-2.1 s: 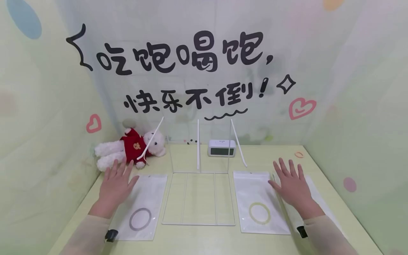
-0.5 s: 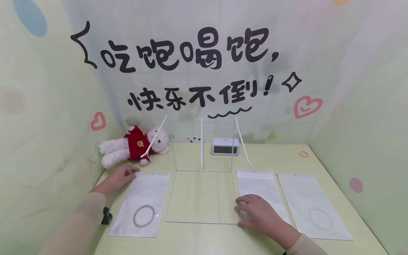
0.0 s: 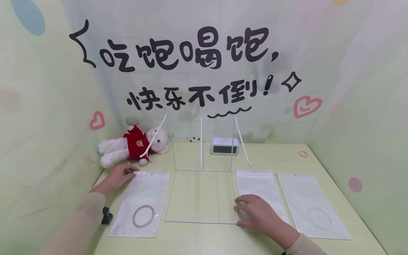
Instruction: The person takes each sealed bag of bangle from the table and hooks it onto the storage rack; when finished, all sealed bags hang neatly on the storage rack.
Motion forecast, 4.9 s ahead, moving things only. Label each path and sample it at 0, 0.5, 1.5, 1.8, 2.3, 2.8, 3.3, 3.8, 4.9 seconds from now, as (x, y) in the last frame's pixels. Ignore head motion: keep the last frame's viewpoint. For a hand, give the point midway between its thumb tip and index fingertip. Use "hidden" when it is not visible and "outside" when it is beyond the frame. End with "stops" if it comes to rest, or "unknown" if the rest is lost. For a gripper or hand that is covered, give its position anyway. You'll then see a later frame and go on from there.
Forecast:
sealed bag with gray-brown bangle: (141, 203) (141, 202) (141, 199) (142, 198) (142, 193) (139, 184) (136, 182) (138, 176) (153, 156)
left hand: (136, 174) (133, 173) (127, 166) (124, 165) (117, 166) (109, 162) (105, 155) (109, 149) (129, 131)

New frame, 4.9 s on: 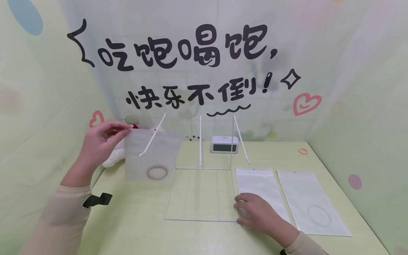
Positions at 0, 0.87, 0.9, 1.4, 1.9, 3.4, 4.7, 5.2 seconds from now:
left hand: (127, 130) (122, 138) (121, 139) (131, 169) (155, 193) (167, 211) stops
right hand: (238, 216) (238, 216) (238, 215) (238, 215) (239, 215) (240, 209) (272, 172) (271, 171)

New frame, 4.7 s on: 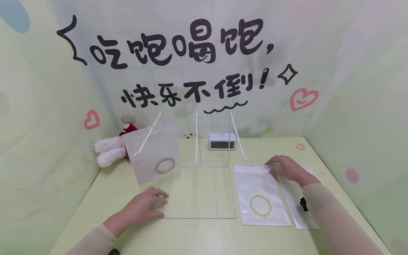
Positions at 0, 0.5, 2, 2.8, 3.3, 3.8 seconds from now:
sealed bag with yellow bangle: (260, 193) (260, 193) (260, 193) (255, 190) (255, 195) (249, 184)

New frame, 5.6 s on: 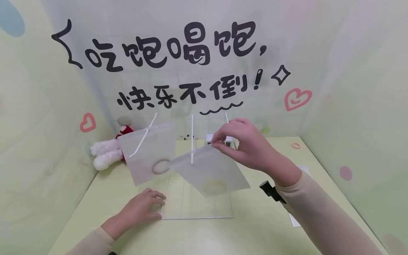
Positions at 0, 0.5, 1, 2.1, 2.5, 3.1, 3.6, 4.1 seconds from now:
sealed bag with yellow bangle: (209, 169) (206, 163) (197, 160) stops
right hand: (214, 145) (212, 137) (214, 136) (274, 148) (289, 157) (303, 163) (306, 170) (305, 171)

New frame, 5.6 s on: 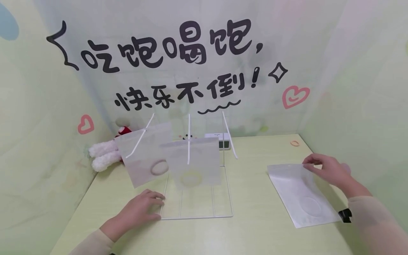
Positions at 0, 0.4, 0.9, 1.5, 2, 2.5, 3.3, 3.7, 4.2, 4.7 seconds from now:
sealed bag with pale white bangle: (302, 194) (298, 196) (287, 194) (271, 190) (260, 181) (251, 184) (246, 176) (243, 170) (233, 161) (229, 158)
right hand: (307, 167) (303, 167) (300, 165) (293, 165) (277, 166) (265, 160) (259, 151) (255, 146) (250, 137) (251, 137)

